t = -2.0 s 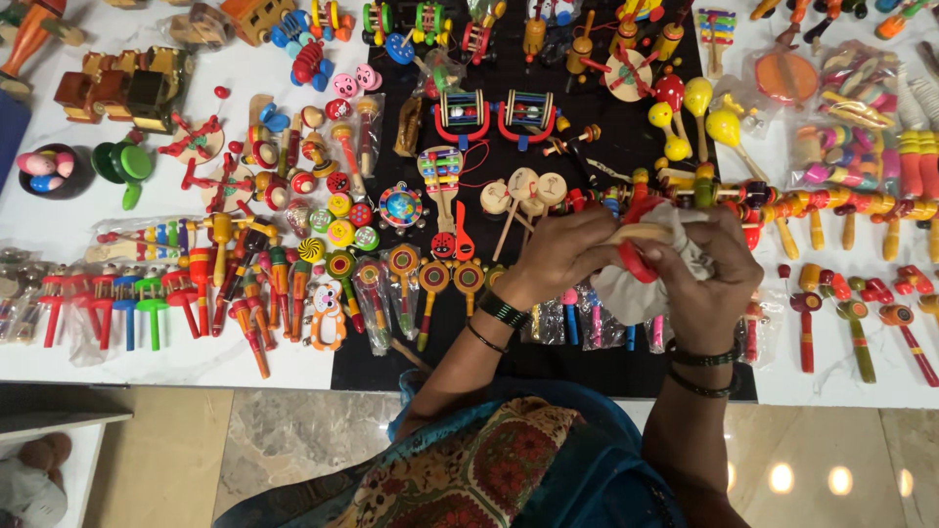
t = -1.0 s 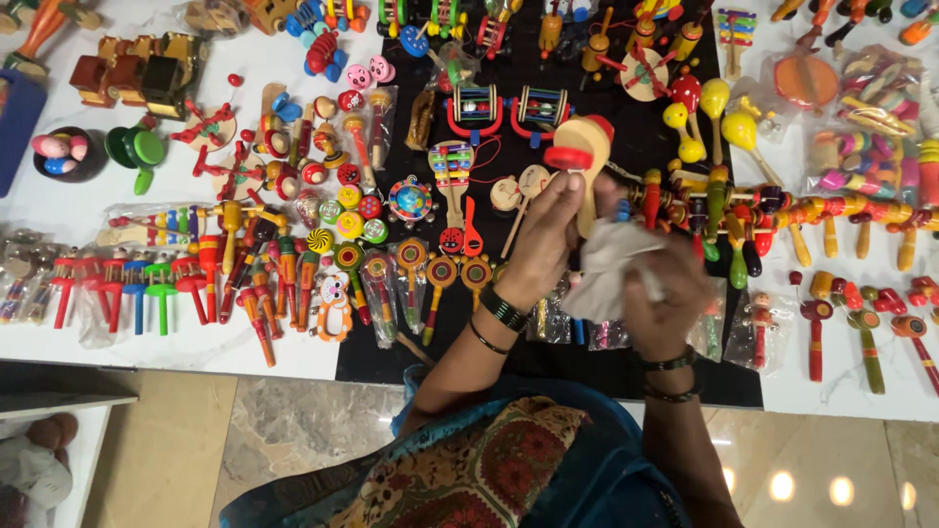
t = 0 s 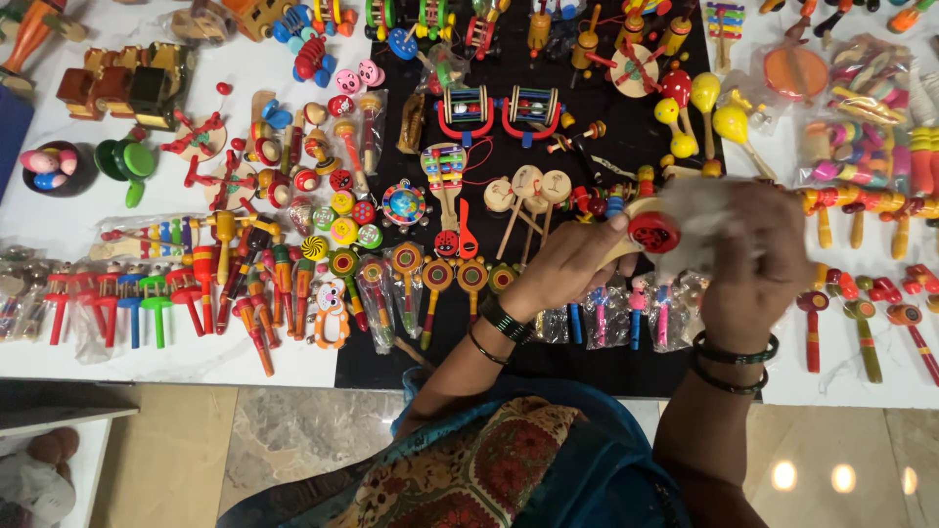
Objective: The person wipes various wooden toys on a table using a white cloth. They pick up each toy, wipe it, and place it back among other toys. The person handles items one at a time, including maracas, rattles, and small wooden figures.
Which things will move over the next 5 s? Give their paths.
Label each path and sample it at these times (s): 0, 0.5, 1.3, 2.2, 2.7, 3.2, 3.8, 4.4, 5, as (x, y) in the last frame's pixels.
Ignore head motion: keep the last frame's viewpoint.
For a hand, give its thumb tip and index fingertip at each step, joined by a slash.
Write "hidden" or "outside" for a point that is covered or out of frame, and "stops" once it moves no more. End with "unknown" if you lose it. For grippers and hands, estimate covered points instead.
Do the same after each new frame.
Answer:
wooden castanet clapper with red discs: (646, 233) (636, 228) (651, 233) (549, 174) (411, 183) (382, 136) (401, 143) (397, 121) (397, 121)
white cloth: (697, 223) (660, 267) (670, 234) (549, 243) (594, 227) (584, 224) (576, 245) (574, 218) (587, 232)
left hand: (621, 238)/(631, 237) (634, 246)/(628, 255) (612, 230)/(598, 279) (550, 213)/(564, 201) (442, 214)/(440, 194) (392, 171)/(393, 169) (404, 178)/(397, 166) (535, 202)/(541, 190) (578, 221)/(588, 205)
right hand: (730, 228)/(722, 220) (662, 246)/(676, 236) (696, 201)/(695, 193) (553, 267)/(553, 230) (600, 231)/(607, 201) (592, 227)/(601, 202) (579, 249)/(587, 228) (595, 230)/(592, 208) (608, 253)/(630, 209)

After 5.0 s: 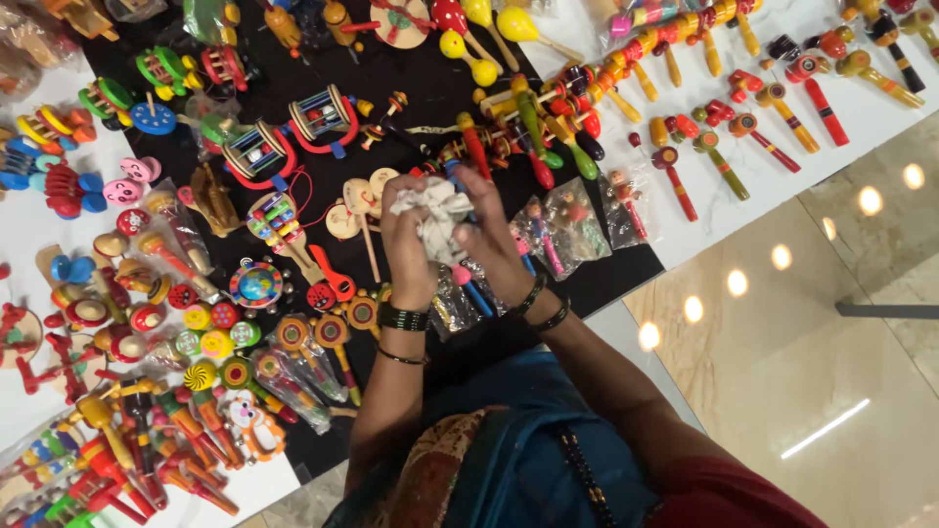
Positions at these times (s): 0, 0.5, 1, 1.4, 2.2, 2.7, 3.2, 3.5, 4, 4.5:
white cloth: (433, 216) (419, 261) (549, 260) (736, 276) (933, 240) outside (902, 97) (843, 57) (834, 7) (812, 33)
clear zip bag with small yellow toys: outside outside outside outside outside outside outside outside outside (502, 5)
left hand: (421, 208)/(421, 188) (362, 238)/(400, 232) (529, 254)/(526, 232) (711, 282)/(712, 249) (886, 231)/(891, 213) outside/(931, 196) (724, 46)/(711, 66) (567, 36)/(557, 38) (531, 44)/(509, 52) (499, 36)/(475, 60)
right hand: (458, 229)/(459, 171) (418, 292)/(416, 222) (557, 256)/(550, 224) (776, 279)/(756, 247) outside outside (921, 78)/(912, 62) (870, 34)/(849, 14) outside (823, 14)/(804, 7)

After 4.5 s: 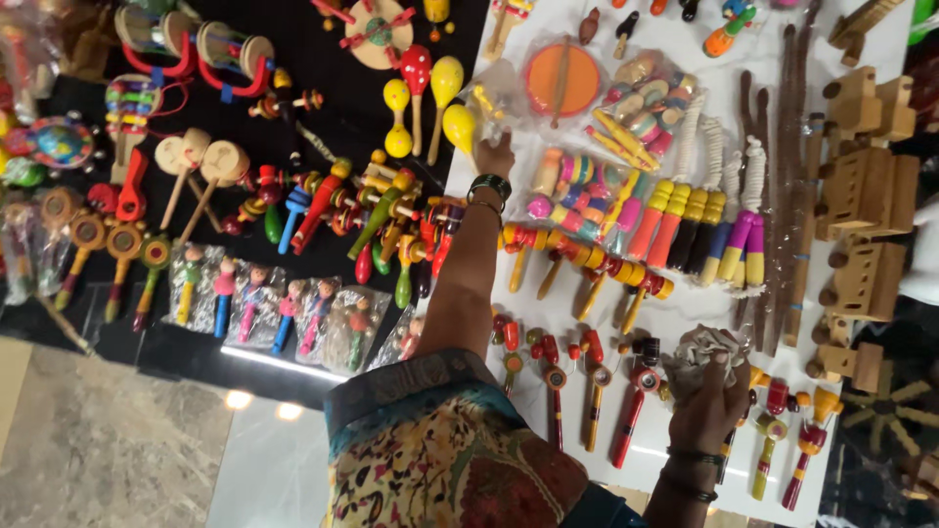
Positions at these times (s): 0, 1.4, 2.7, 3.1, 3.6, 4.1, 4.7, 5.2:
white cloth: (704, 359) (682, 363) (678, 354) (755, 383) (671, 386) (680, 404) (651, 430) (618, 449)
clear zip bag with small yellow toys: (494, 103) (695, 341) (671, 367) (670, 417) (611, 383) (595, 350) (565, 366) (654, 418)
left hand: (517, 119)/(487, 119) (640, 304)/(635, 283) (631, 314)/(648, 283) (634, 320)/(651, 307) (620, 311)/(651, 314) (615, 281)/(655, 288) (598, 278)/(614, 292) (626, 282)/(688, 300)
right hand: (721, 354)/(720, 333) (701, 344)/(696, 321) (661, 371)/(639, 355) (741, 394)/(785, 344) (690, 425)/(715, 361) (669, 419)/(712, 413) (651, 442)/(646, 415) (615, 413)/(698, 395)

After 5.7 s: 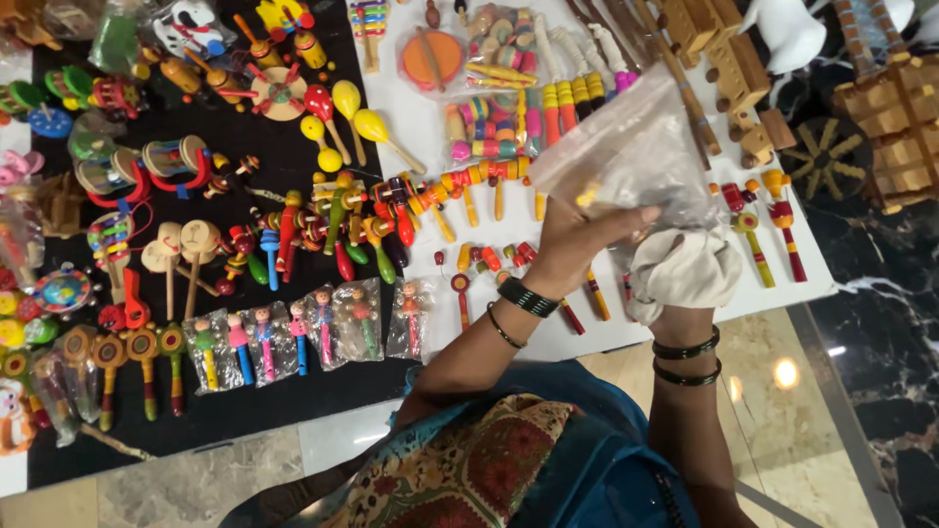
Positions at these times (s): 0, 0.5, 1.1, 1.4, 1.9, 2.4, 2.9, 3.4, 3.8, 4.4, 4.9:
white cloth: (684, 271) (670, 271) (720, 252) (691, 247) (688, 237) (700, 236) (695, 255) (699, 243) (633, 232) (658, 243) (667, 236)
clear zip bag with small yellow toys: (628, 164) (602, 172) (599, 169) (602, 186) (592, 194) (611, 179) (613, 173) (571, 173) (569, 148) (575, 148) (619, 135)
left hand: (644, 218)/(621, 153) (611, 179)/(602, 153) (622, 194)/(605, 161) (614, 191)/(606, 171) (601, 171)/(600, 152) (620, 226)/(608, 167) (612, 218)/(599, 150) (578, 180)/(560, 140) (518, 171)/(553, 168) (499, 155)/(521, 130) (575, 170)/(551, 132)
right hand: (661, 252)/(669, 229) (663, 244)/(663, 245) (713, 213)/(728, 176) (663, 216)/(673, 198) (658, 205)/(655, 192) (669, 204)/(662, 182) (642, 233)/(661, 200) (660, 221)/(691, 189) (629, 214)/(669, 171) (630, 217)/(634, 184) (710, 199)/(681, 162)

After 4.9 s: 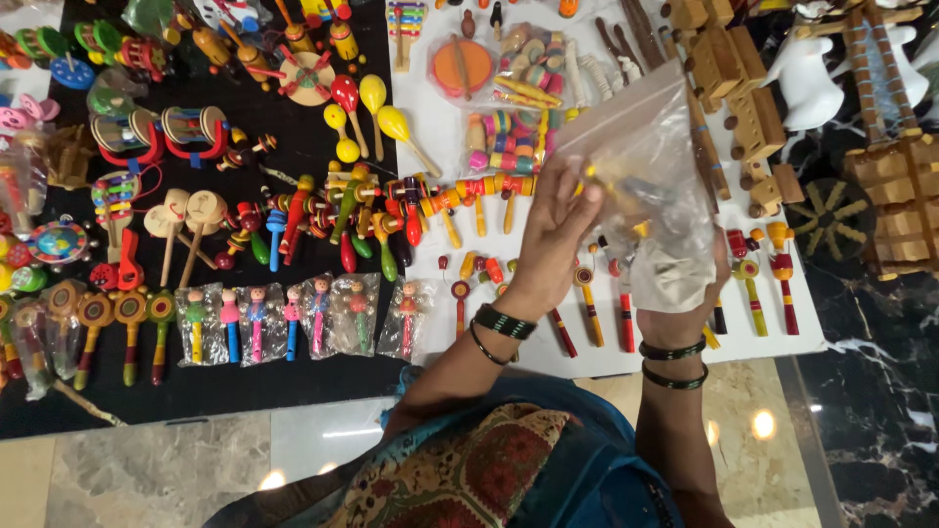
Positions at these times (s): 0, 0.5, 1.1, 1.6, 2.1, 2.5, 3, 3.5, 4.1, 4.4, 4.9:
white cloth: (672, 273) (616, 302) (567, 310) (694, 295) (659, 319) (586, 271) (718, 167) (669, 253) (653, 300) (671, 313) (685, 300)
clear zip bag with small yellow toys: (638, 169) (543, 177) (577, 198) (574, 185) (582, 191) (634, 193) (630, 243) (618, 220) (642, 225) (658, 221) (654, 210)
left hand: (591, 196)/(571, 155) (479, 185)/(581, 146) (518, 179)/(602, 165) (508, 164)/(608, 131) (518, 183)/(601, 168) (556, 238)/(596, 222) (590, 222)/(639, 233) (557, 217)/(618, 222) (608, 238)/(615, 196) (618, 255)/(623, 235) (603, 219)/(615, 235)
right hand: (719, 243)/(695, 203) (596, 282)/(609, 269) (542, 313)/(537, 282) (670, 280)/(715, 244) (635, 310)/(673, 273) (570, 256)/(564, 228) (743, 124)/(779, 98) (621, 222)/(670, 184) (625, 265)/(650, 231) (675, 256)/(670, 233) (651, 268)/(652, 269)

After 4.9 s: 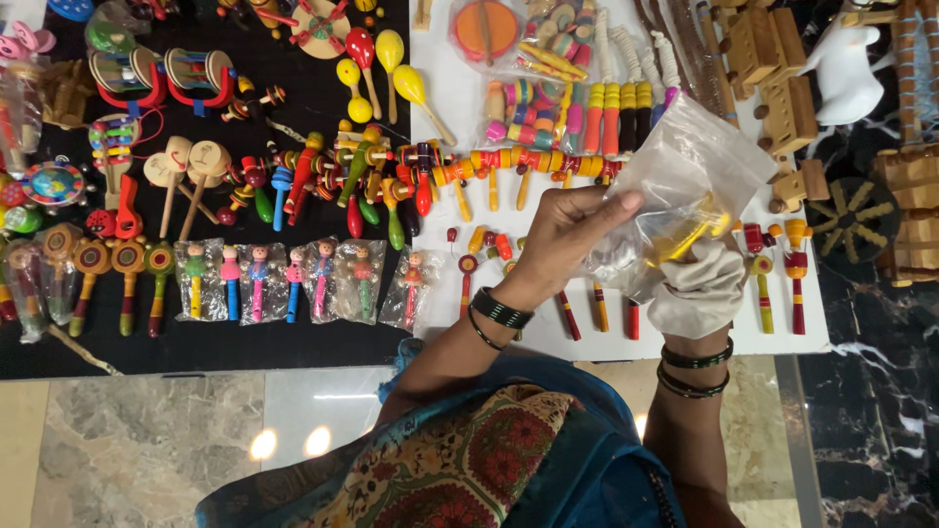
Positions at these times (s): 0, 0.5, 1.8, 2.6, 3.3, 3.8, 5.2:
white cloth: (697, 292) (694, 281) (716, 228) (595, 215) (541, 161) (506, 137) (442, 163)
clear zip bag with small yellow toys: (678, 198) (673, 190) (638, 215) (492, 178) (505, 129) (476, 93) (476, 93)
yellow maraca with wooden handle: (409, 85) (409, 85) (409, 85) (409, 85) (409, 85) (409, 85) (410, 52)
left hand: (626, 203)/(636, 221) (648, 232)/(642, 201) (567, 169)/(537, 120) (481, 181)/(486, 178) (450, 152)/(439, 147) (421, 133)/(411, 121) (404, 148)/(401, 143)
right hand: (665, 257)/(667, 258) (662, 244)/(685, 224) (707, 204)/(705, 188) (589, 190)/(589, 169) (527, 152)/(535, 130) (494, 128)/(501, 101) (446, 157)/(418, 117)

